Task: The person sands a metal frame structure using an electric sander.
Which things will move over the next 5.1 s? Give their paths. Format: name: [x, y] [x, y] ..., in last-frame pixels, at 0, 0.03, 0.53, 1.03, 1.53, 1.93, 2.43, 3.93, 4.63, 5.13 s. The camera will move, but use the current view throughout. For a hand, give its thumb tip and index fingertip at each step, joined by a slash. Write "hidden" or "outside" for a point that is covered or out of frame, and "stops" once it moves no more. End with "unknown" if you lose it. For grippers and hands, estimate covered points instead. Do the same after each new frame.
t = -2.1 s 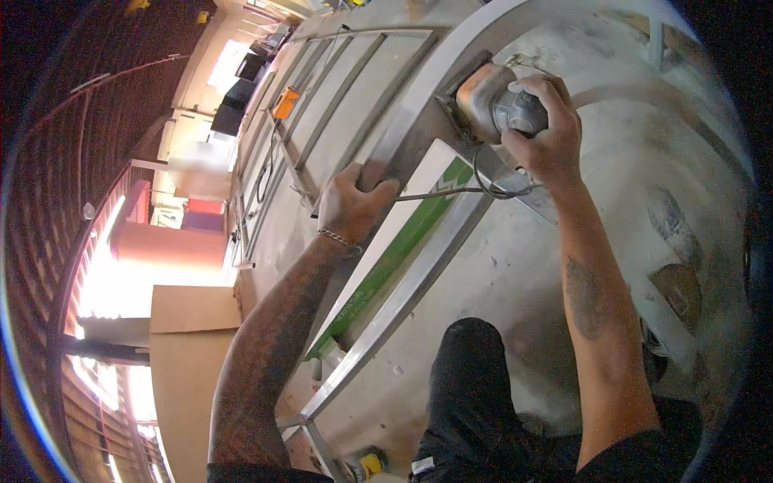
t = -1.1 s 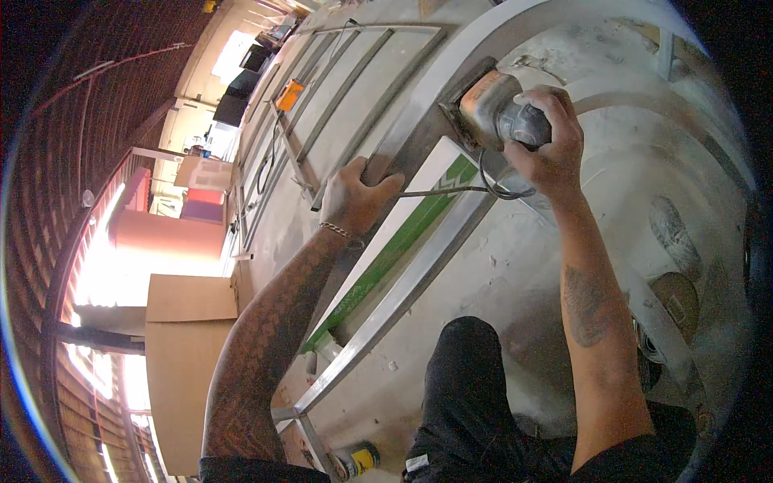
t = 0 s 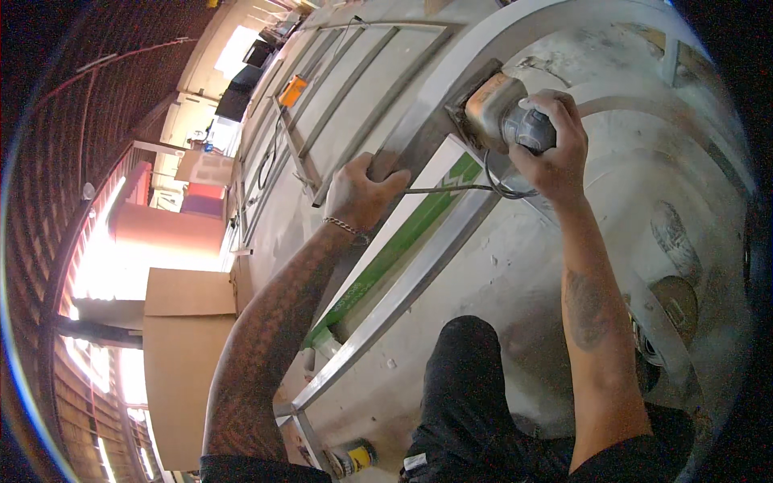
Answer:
orange and grey electric sander: [504, 116] [507, 116] [508, 109] [497, 115] [508, 116] [509, 104] [508, 104] [501, 101] [504, 94] [503, 113]

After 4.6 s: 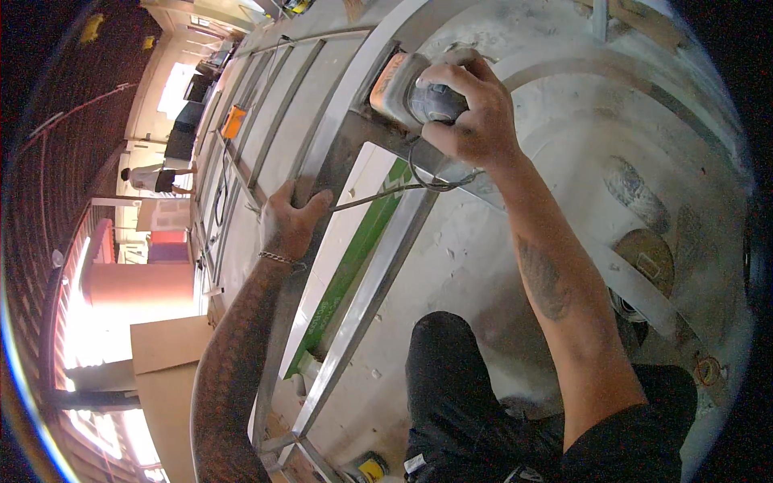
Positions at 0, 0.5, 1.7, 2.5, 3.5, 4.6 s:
orange and grey electric sander: [411, 92] [414, 110] [417, 128] [421, 113] [409, 111] [406, 104]
right hand: [430, 115]/[427, 74] [438, 131]/[431, 92] [438, 147]/[432, 115] [443, 130]/[439, 96] [433, 130]/[428, 96] [425, 127]/[421, 88]

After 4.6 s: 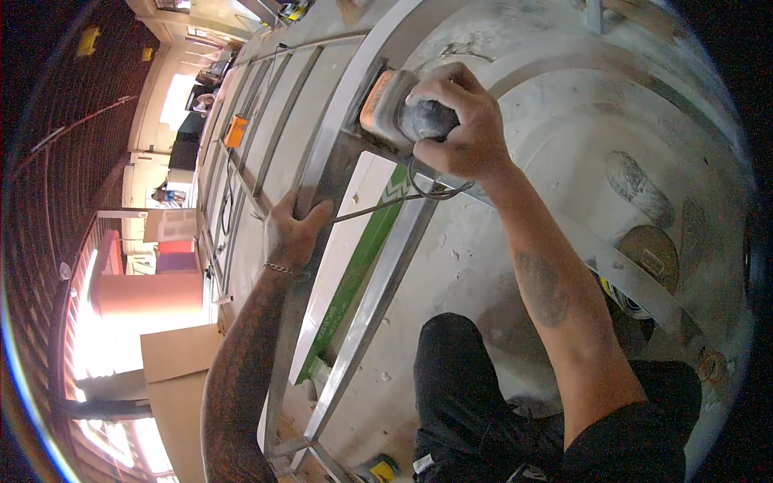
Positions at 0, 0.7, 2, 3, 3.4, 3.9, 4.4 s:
orange and grey electric sander: [401, 111] [404, 101] [395, 142] [398, 125] [390, 163] [392, 155] [404, 133]
right hand: [421, 133]/[415, 94] [423, 124]/[418, 85] [420, 167]/[411, 126] [421, 146]/[413, 111] [414, 187]/[404, 157] [414, 175]/[410, 142] [426, 153]/[421, 119]

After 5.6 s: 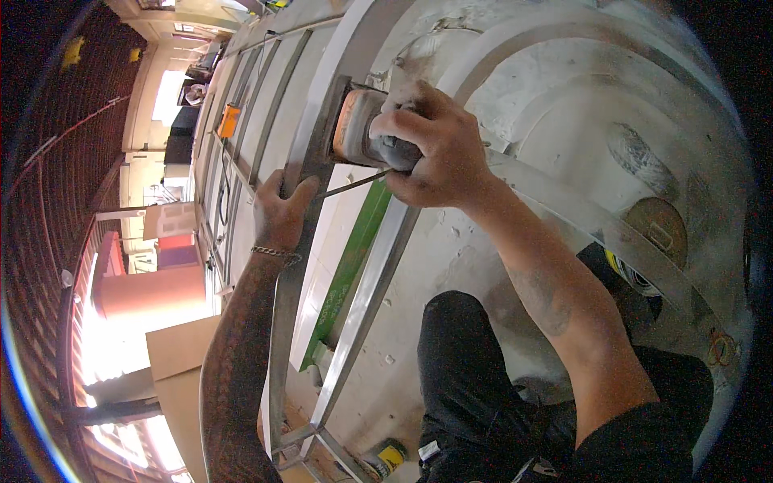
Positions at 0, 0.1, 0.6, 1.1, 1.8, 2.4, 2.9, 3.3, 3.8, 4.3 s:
orange and grey electric sander: [371, 128] [371, 127] [369, 120] [389, 85] [374, 100] [381, 92] [383, 104] [391, 108] stops
right hand: [399, 157]/[384, 126] [397, 154]/[383, 123] [392, 146]/[382, 108] [410, 102]/[404, 62] [399, 122]/[389, 83] [404, 114]/[396, 76] [400, 126]/[396, 89] [414, 127]/[405, 93] [403, 131]/[402, 94] [409, 128]/[409, 91]

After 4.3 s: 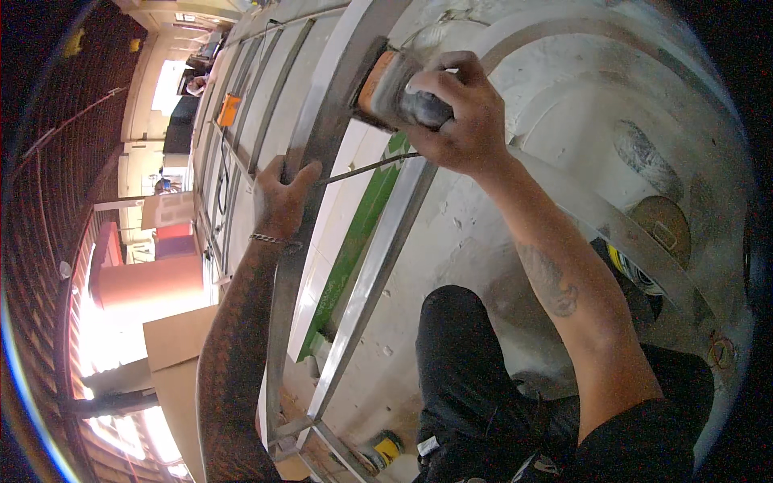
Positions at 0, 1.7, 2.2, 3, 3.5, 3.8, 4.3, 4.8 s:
orange and grey electric sander: [399, 93] [407, 99] [416, 96] [401, 117] [402, 120] [409, 124] [395, 118] [393, 124]
right hand: [414, 115]/[415, 77] [407, 116]/[424, 82] [433, 110]/[446, 71] [422, 140]/[422, 108] [428, 151]/[416, 124] [433, 153]/[421, 125] [415, 157]/[401, 120] [422, 152]/[408, 129]

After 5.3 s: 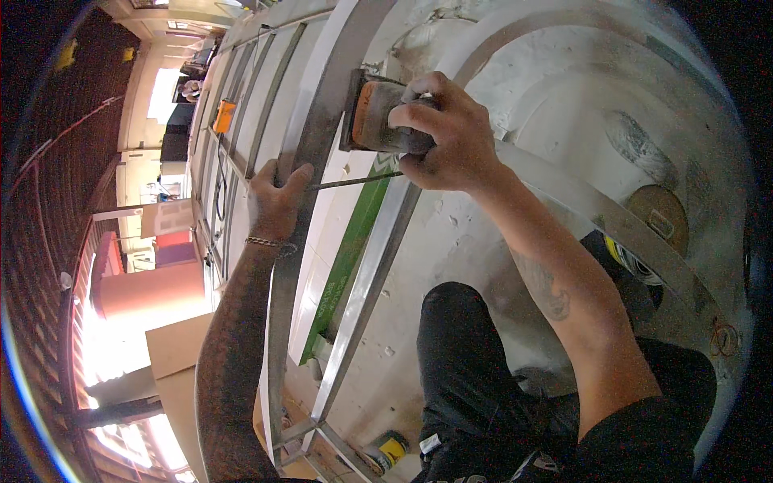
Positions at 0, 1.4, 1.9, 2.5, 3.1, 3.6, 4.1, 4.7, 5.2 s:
orange and grey electric sander: [385, 116] [370, 129] [368, 132] [382, 123] [380, 132] [389, 120] [392, 114] [387, 124] [399, 129]
right hand: [407, 154]/[392, 116] [407, 159]/[388, 138] [402, 161]/[386, 138] [412, 154]/[398, 132] [412, 159]/[395, 136] [418, 148]/[402, 120] [414, 142]/[402, 110] [416, 152]/[400, 127] [419, 161]/[406, 133]

